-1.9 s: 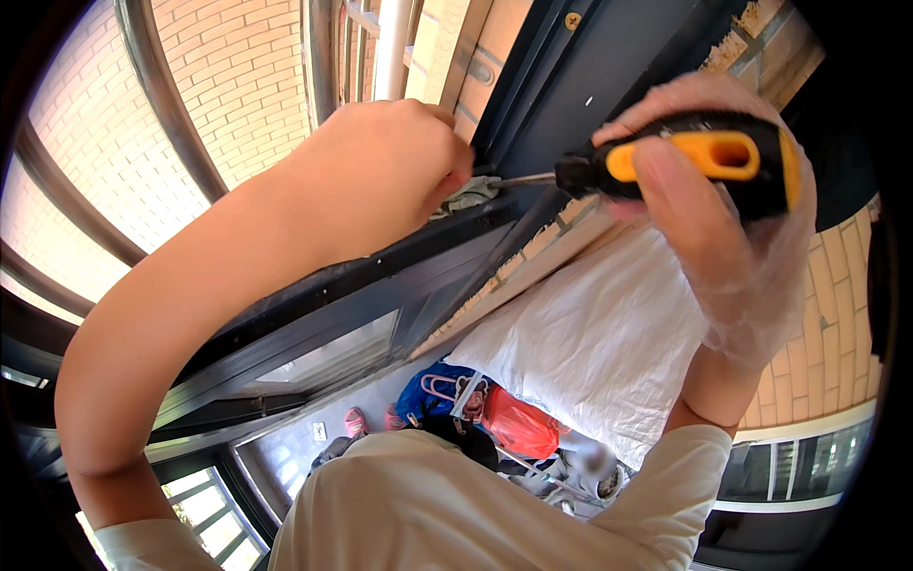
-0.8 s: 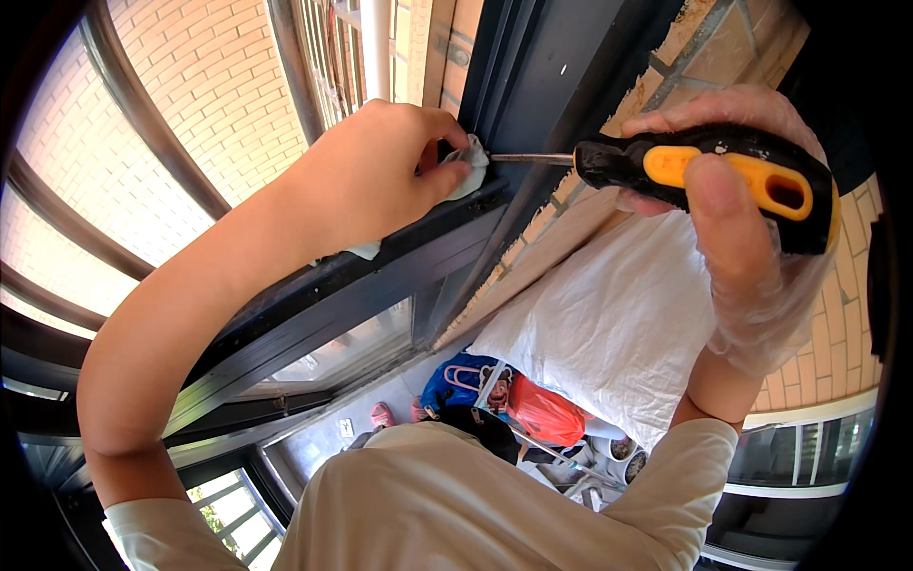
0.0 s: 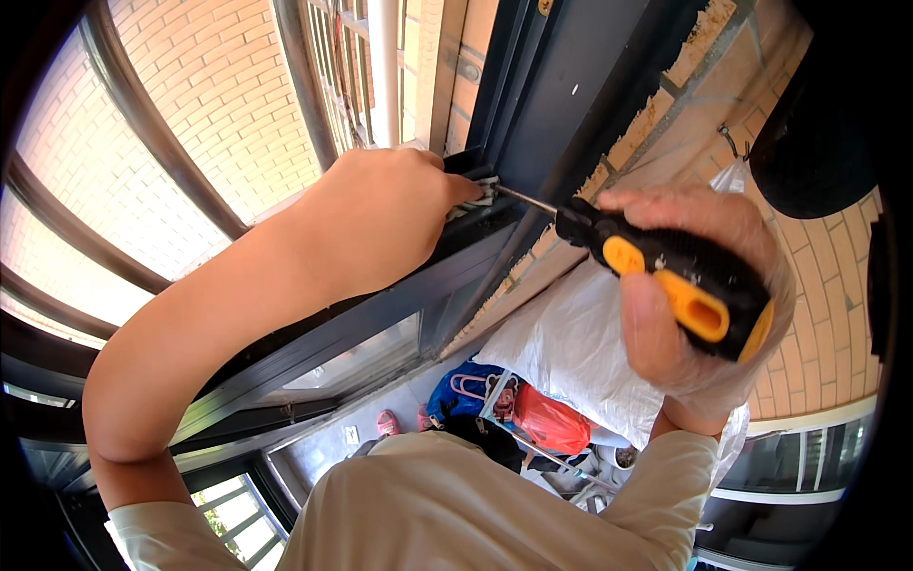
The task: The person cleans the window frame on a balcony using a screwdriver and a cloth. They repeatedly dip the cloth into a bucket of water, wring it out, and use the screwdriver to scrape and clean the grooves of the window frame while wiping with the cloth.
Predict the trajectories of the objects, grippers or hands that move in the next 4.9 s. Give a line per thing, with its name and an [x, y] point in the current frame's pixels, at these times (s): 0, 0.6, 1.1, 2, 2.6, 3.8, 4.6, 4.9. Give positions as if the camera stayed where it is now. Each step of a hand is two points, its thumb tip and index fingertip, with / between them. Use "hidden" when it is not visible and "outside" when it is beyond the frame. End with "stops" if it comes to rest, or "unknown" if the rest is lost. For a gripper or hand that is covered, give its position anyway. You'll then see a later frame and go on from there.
black and yellow screwdriver: [639, 261] [601, 272] [611, 253] [587, 88] [643, 164] [627, 176] [666, 158] [632, 169]
gray-green cloth: [474, 198] [468, 202] [475, 198] [430, 214] [472, 195] [457, 207] [484, 193] [481, 192]
left hand: [426, 203]/[463, 187] [414, 218]/[440, 205] [419, 221]/[454, 188] [375, 219]/[425, 200] [409, 211]/[449, 200] [392, 213]/[427, 201] [423, 204]/[460, 191] [427, 212]/[446, 205]
right hand: [618, 293]/[645, 209] [582, 320]/[611, 230] [587, 293]/[602, 218] [522, 129]/[536, 68] [633, 177]/[636, 102] [608, 196]/[615, 124] [686, 146]/[667, 98] [613, 191]/[623, 112]

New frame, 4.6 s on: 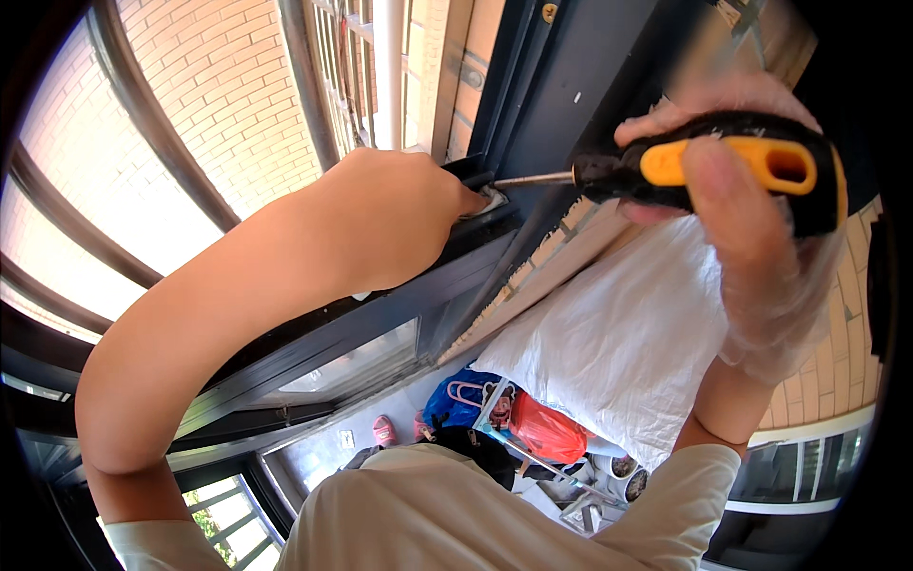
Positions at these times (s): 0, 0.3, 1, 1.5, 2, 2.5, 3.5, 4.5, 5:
black and yellow screwdriver: [671, 170] [636, 180] [657, 149] [603, 91] [466, 125] [549, 118] [611, 188] [494, 182] [347, 246]
gray-green cloth: [488, 201] [484, 200] [493, 197] [468, 202] [441, 208] [377, 245] [344, 258] [196, 285] [122, 305]
left hand: [426, 210]/[464, 198] [430, 218]/[450, 212] [439, 212]/[463, 204] [458, 227]/[460, 225] [372, 225]/[395, 218] [305, 254]/[334, 229] [273, 278]/[290, 264] [176, 286]/[173, 265] [71, 316]/[70, 273]
right hand: [691, 158]/[673, 109] [617, 203]/[629, 122] [680, 136]/[661, 89] [587, 153]/[577, 80] [383, 100]/[460, 63] [464, 79]/[478, 30] [635, 206]/[604, 163] [534, 203]/[487, 158] [382, 253]/[348, 220]

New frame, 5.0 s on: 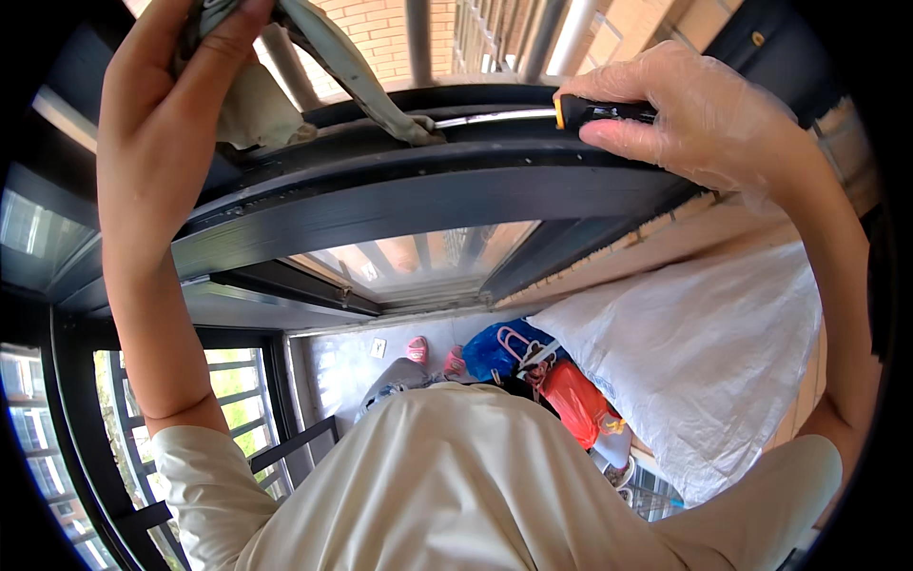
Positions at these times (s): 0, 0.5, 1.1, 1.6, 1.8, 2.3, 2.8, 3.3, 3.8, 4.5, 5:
black and yellow screwdriver: [578, 113] [489, 107] [469, 118] [402, 121] [421, 108] [364, 100] [327, 132] [256, 164] [283, 173] [274, 178] [277, 170]
gray-green cloth: [307, 57] [202, 98] [305, 226] [297, 227] [279, 224] [259, 216] [211, 231] [188, 247] [204, 246] [229, 232] [237, 235]
left hand: [232, 39]/[254, 3] [170, 75]/[188, 45] [330, 325]/[307, 294] [308, 335]/[299, 295] [292, 321]/[266, 292] [289, 283]/[259, 272] [231, 279]/[200, 260] [214, 288]/[178, 268] [232, 298]/[202, 270] [262, 301]/[234, 258] [268, 308]/[248, 264]
right hand: [614, 130]/[582, 94] [528, 126]/[511, 93] [492, 140]/[473, 97] [432, 137]/[398, 91] [466, 136]/[396, 75] [416, 99]/[348, 68] [355, 141]/[326, 95] [275, 184]/[266, 142] [299, 192]/[286, 144] [290, 209]/[290, 157] [295, 184]/[295, 149]

